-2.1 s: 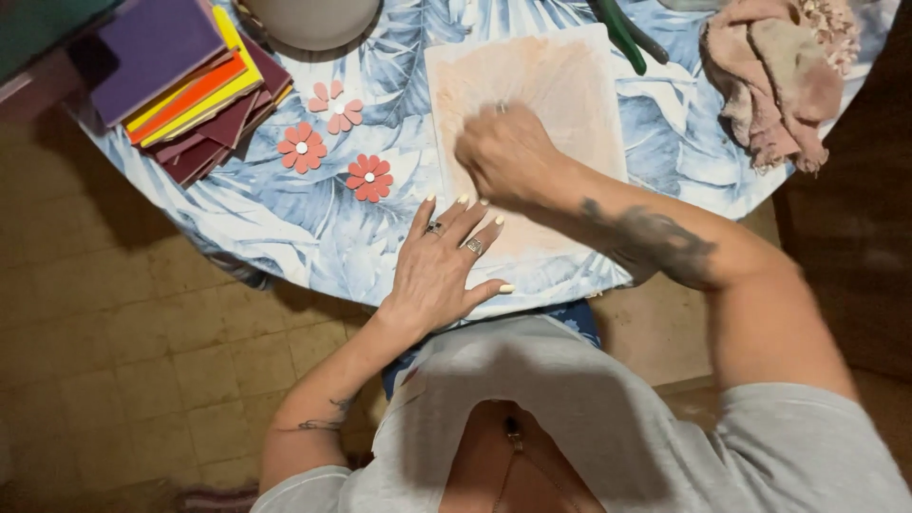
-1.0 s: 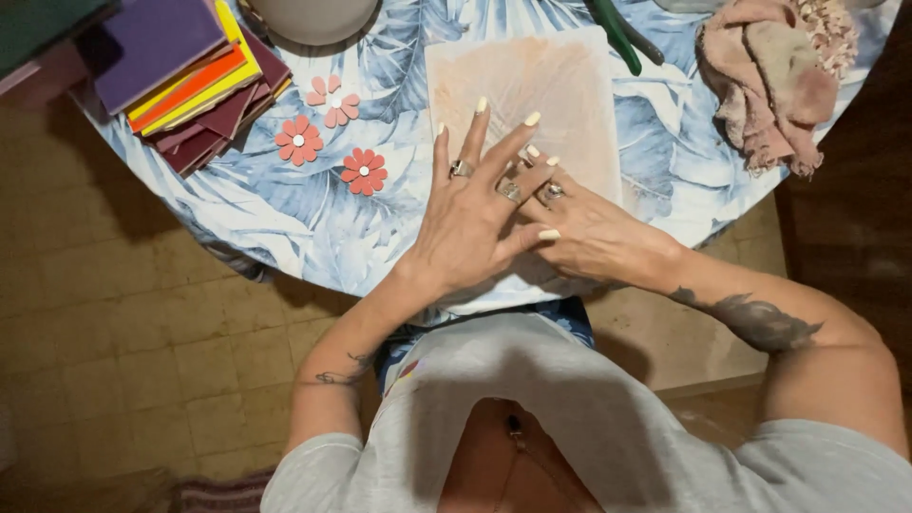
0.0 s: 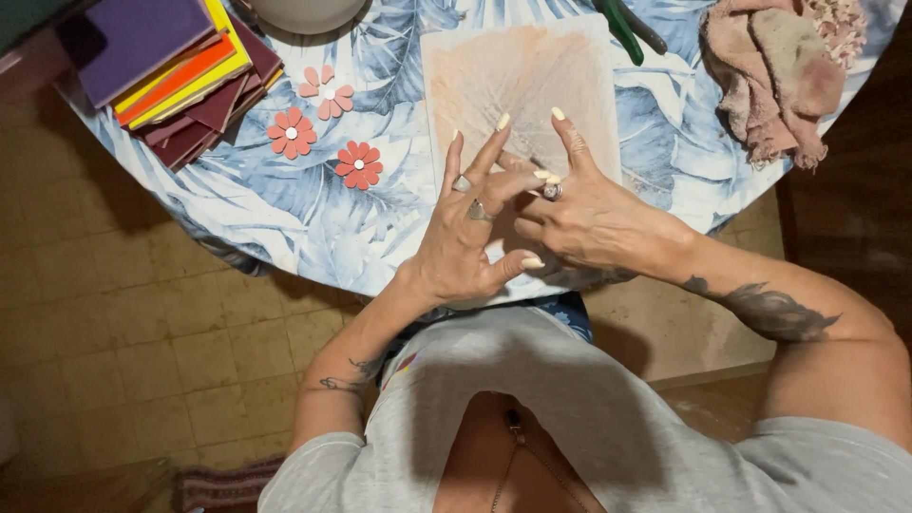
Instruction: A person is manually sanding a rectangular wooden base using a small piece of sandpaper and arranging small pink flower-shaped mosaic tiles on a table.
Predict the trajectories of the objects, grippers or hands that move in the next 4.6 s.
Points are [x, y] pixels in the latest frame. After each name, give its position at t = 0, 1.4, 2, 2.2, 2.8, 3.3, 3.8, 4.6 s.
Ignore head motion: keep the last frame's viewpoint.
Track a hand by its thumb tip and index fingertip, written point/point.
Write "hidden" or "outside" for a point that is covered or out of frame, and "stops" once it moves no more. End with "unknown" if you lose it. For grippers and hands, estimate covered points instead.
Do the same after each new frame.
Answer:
small pink petal tile: hidden [525, 171] [513, 183] hidden hidden hidden [508, 188] hidden
left hand: [542, 270]/[542, 178] [517, 204]/[529, 157] [512, 202]/[512, 169] [496, 244]/[493, 220] [488, 278]/[480, 231] [493, 234]/[481, 194] [503, 202]/[504, 180] [487, 273]/[484, 217]
right hand: [535, 219]/[522, 215] [517, 173]/[502, 190] [506, 184]/[509, 201] [547, 201]/[562, 197] [451, 163]/[468, 162] [537, 173]/[550, 172] [515, 188]/[527, 200] [465, 154]/[477, 158]

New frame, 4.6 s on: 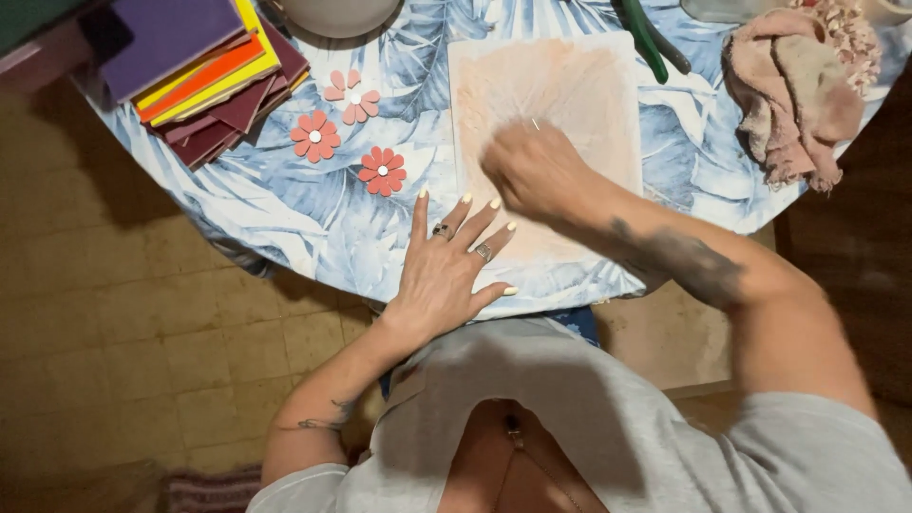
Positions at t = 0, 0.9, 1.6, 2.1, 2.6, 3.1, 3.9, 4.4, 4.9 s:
left hand: [511, 286]/[510, 231] [520, 223]/[516, 180] [528, 232]/[523, 200] [511, 282]/[501, 231] [511, 293]/[500, 234] [509, 292]/[499, 231] [519, 219]/[531, 183] [519, 215]/[527, 189] [522, 216]/[527, 192]
right hand: [490, 167]/[502, 171] [532, 202]/[546, 218] [534, 213]/[546, 226] [496, 199]/[510, 195] [610, 251]/[618, 244] [484, 192]/[493, 183] [536, 197]/[537, 211] [532, 195]/[542, 209] [537, 198]/[544, 215]

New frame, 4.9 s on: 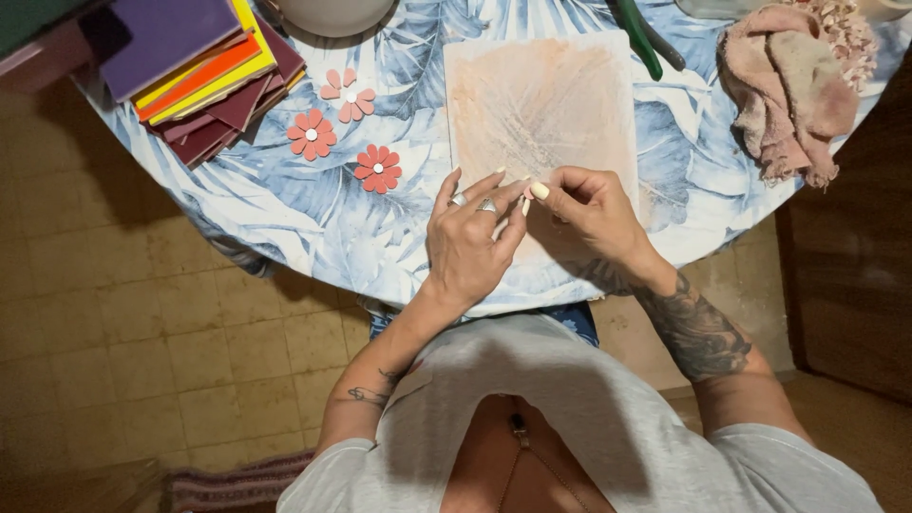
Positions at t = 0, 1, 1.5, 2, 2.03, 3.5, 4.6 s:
left hand: [519, 209]/[525, 184] [514, 270]/[506, 224] [514, 277]/[508, 225] [511, 275]/[506, 225] [511, 275]/[506, 225] [515, 260]/[512, 222] [513, 275]/[510, 223]
right hand: [535, 191]/[542, 208] [527, 204]/[528, 197] [598, 229]/[603, 225] [503, 196]/[514, 190] [520, 211]/[530, 204] [588, 220]/[597, 223] [521, 204]/[532, 196]

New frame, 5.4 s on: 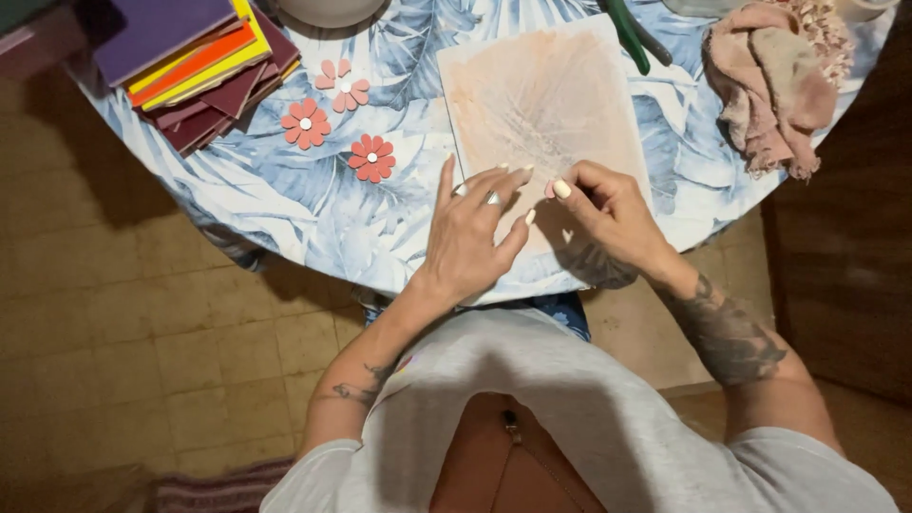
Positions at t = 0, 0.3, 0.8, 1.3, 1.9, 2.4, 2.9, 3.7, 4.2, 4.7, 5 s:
small pink petal tile: [550, 190] [544, 193] [545, 205] hidden hidden [554, 209] [551, 205] [542, 196] [540, 199] [540, 196] [522, 190]
left hand: [525, 218]/[528, 175] [532, 210]/[542, 175] [535, 216]/[537, 190] [515, 261]/[509, 220] [528, 229]/[525, 195] [540, 219]/[549, 198] [541, 215]/[540, 210] [531, 209]/[534, 193] [529, 210]/[529, 198] [494, 234]/[498, 216] [513, 212]/[504, 191]
right hand: [551, 190]/[555, 204] [546, 191]/[552, 206] [544, 200]/[555, 216] [483, 151]/[498, 153] [594, 208]/[601, 219] [561, 209]/[563, 223] [557, 197]/[565, 228] [540, 187]/[552, 220] [545, 192]/[546, 216] [542, 192]/[546, 201] [526, 185]/[537, 196]

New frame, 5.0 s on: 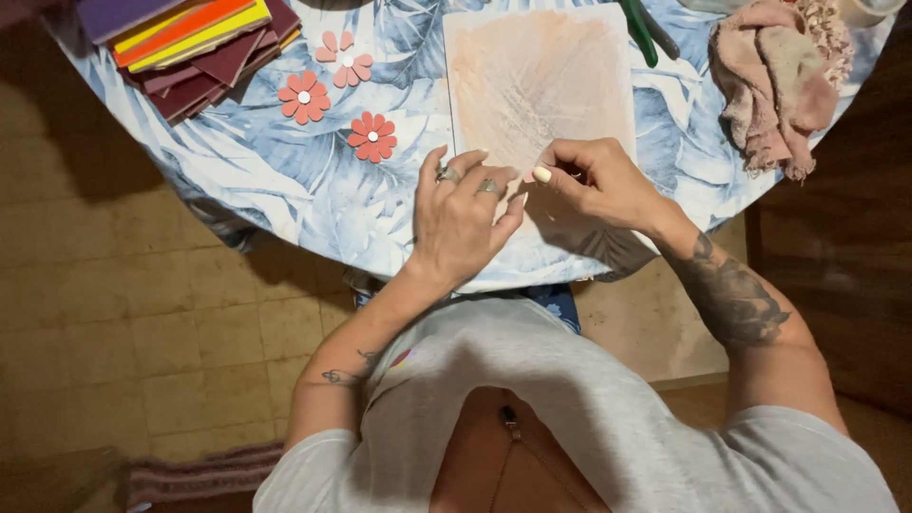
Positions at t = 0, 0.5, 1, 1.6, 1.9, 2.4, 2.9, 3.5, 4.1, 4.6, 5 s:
left hand: [520, 198]/[513, 177] [519, 193]/[516, 184] [519, 270]/[514, 216] [521, 282]/[515, 219] [519, 283]/[519, 216] [521, 284]/[518, 216] [518, 285]/[518, 216] [519, 263]/[513, 208] [536, 159]/[539, 134] [489, 201]/[464, 141] [494, 209]/[469, 145]
right hand: [535, 171]/[545, 184] [526, 181]/[539, 192] [496, 185]/[505, 179] [501, 178]/[511, 179] [550, 178]/[557, 176] [580, 171]/[584, 168] [580, 164]/[582, 162] [584, 153]/[589, 155] [552, 126]/[551, 157] [489, 172]/[496, 166] [600, 160]/[605, 159]

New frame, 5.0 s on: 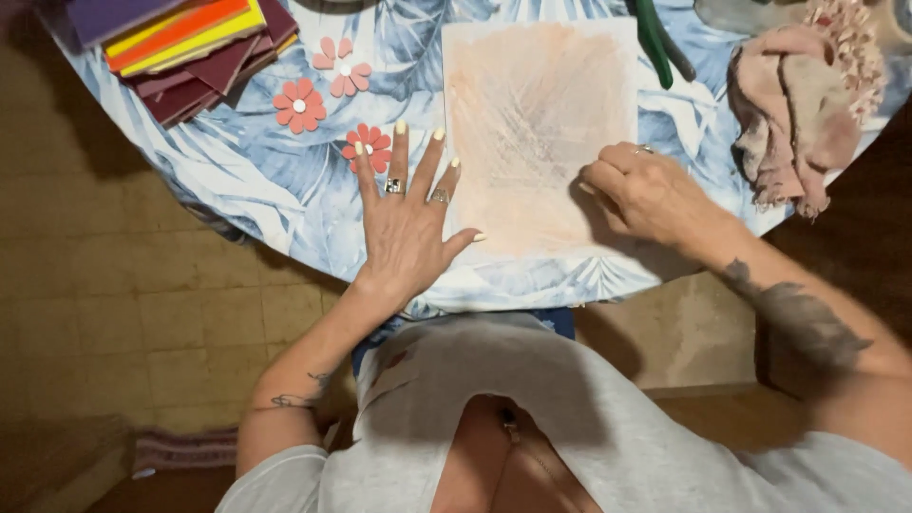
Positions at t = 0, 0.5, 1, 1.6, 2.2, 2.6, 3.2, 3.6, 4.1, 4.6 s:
small pink petal tile: hidden [510, 184] [513, 179] [425, 104] [351, 35] [338, 38] [332, 45] [330, 46] stops
left hand: [479, 233]/[455, 167] [499, 204]/[510, 171] [497, 198]/[509, 173] [406, 210]/[413, 179] [373, 198]/[384, 169] [375, 194]/[389, 171] [374, 193]/[387, 176] stops
right hand: [593, 186]/[598, 185] [517, 178]/[512, 210] [530, 174]/[513, 207] [433, 100]/[436, 92] [365, 31]/[354, 15] [346, 38]/[338, 18] [342, 40]/[336, 26] [336, 43]/[336, 26] [335, 40]/[342, 30] [337, 39]/[332, 28]

